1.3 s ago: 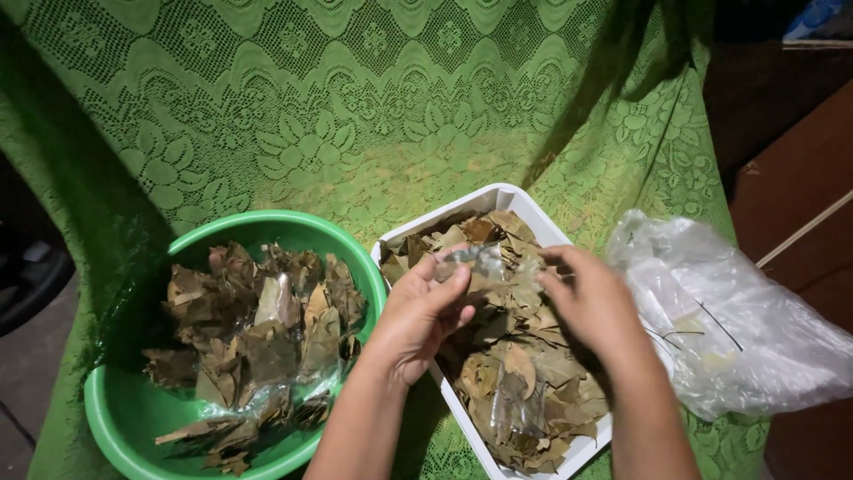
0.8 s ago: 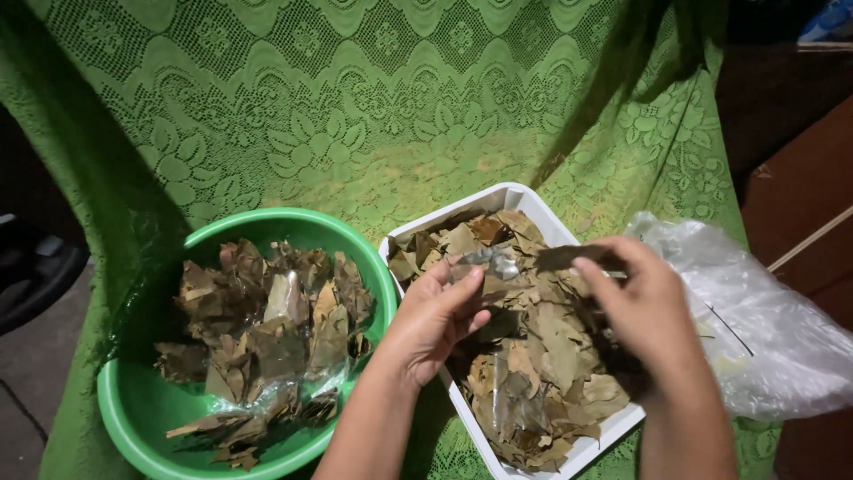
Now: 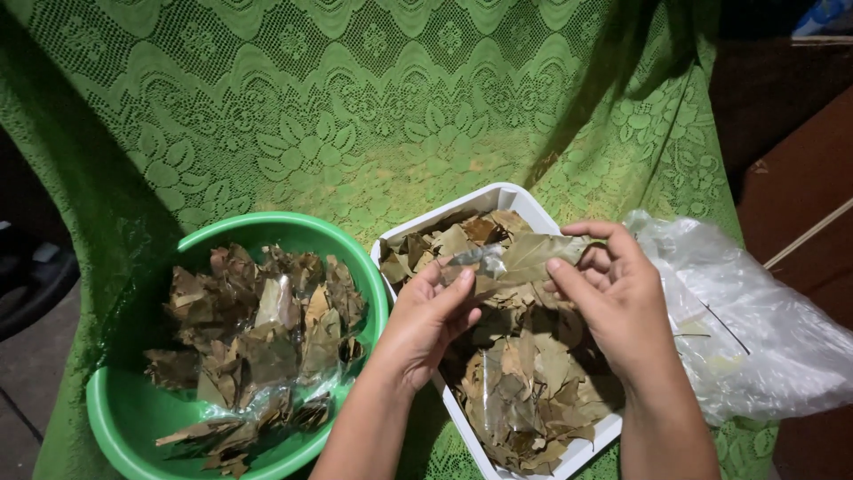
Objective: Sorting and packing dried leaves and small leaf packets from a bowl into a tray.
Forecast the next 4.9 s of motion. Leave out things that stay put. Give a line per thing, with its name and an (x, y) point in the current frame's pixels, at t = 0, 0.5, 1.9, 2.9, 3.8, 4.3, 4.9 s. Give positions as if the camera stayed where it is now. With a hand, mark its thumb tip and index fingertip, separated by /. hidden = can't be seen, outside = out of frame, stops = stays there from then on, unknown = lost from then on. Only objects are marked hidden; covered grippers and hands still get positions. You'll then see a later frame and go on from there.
small clear plastic packet: (472, 264) (466, 262) (470, 260) (476, 274) (481, 281) (458, 270) (468, 256)
large olive-green dried leaf: (536, 257) (525, 263) (547, 272) (537, 300) (512, 268) (473, 262) (556, 276)
left hand: (477, 275)/(474, 264) (470, 272)/(466, 251) (472, 275)/(468, 247) (480, 289)/(479, 250) (482, 276)/(483, 251) (460, 266)/(458, 241) (464, 258)/(453, 234)
right hand: (557, 269)/(564, 235) (551, 267)/(549, 248) (557, 268)/(560, 250) (538, 290)/(533, 271) (529, 261)/(534, 249) (483, 294)/(478, 262) (558, 278)/(562, 246)

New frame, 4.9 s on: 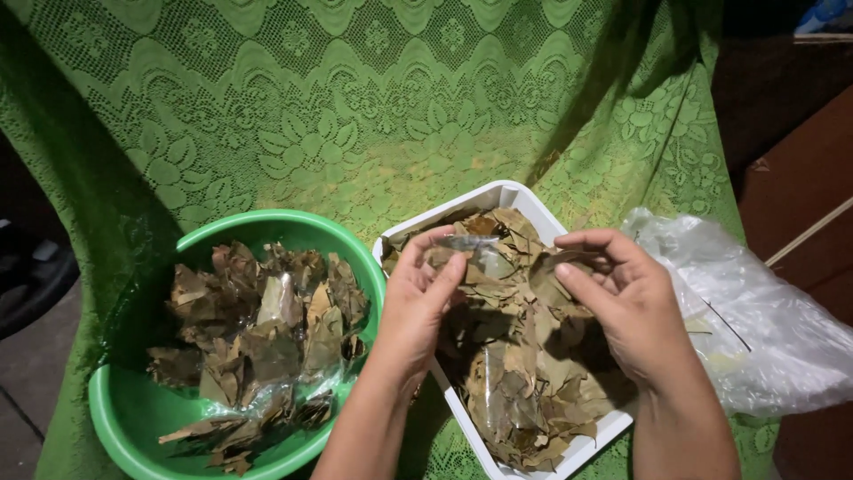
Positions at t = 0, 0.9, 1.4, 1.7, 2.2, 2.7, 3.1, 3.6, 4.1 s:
small clear plastic packet: (469, 253) (466, 252) (449, 246) (458, 248) (475, 262) (480, 276) (482, 274) (487, 276) (487, 280)
large olive-green dried leaf: (557, 273) (580, 272) (568, 283) hidden hidden hidden hidden hidden hidden
tan dried leaf: hidden hidden hidden (526, 292) (542, 285) (528, 294) (550, 289) (534, 299) (526, 298)
left hand: (465, 255)/(454, 231) (457, 260)/(446, 241) (446, 256)/(435, 235) (456, 263)/(447, 242) (478, 278)/(476, 253) (484, 290)/(484, 259) (484, 290)/(486, 256) (488, 293)/(487, 259) (494, 298)/(495, 265)
right hand: (559, 276)/(564, 244) (570, 289)/(566, 259) (516, 372)/(502, 340) (533, 303)/(519, 286) (559, 282)/(544, 280) (546, 287)/(535, 293) (573, 285)/(565, 287) (557, 290)/(548, 296) (553, 288)/(544, 292)

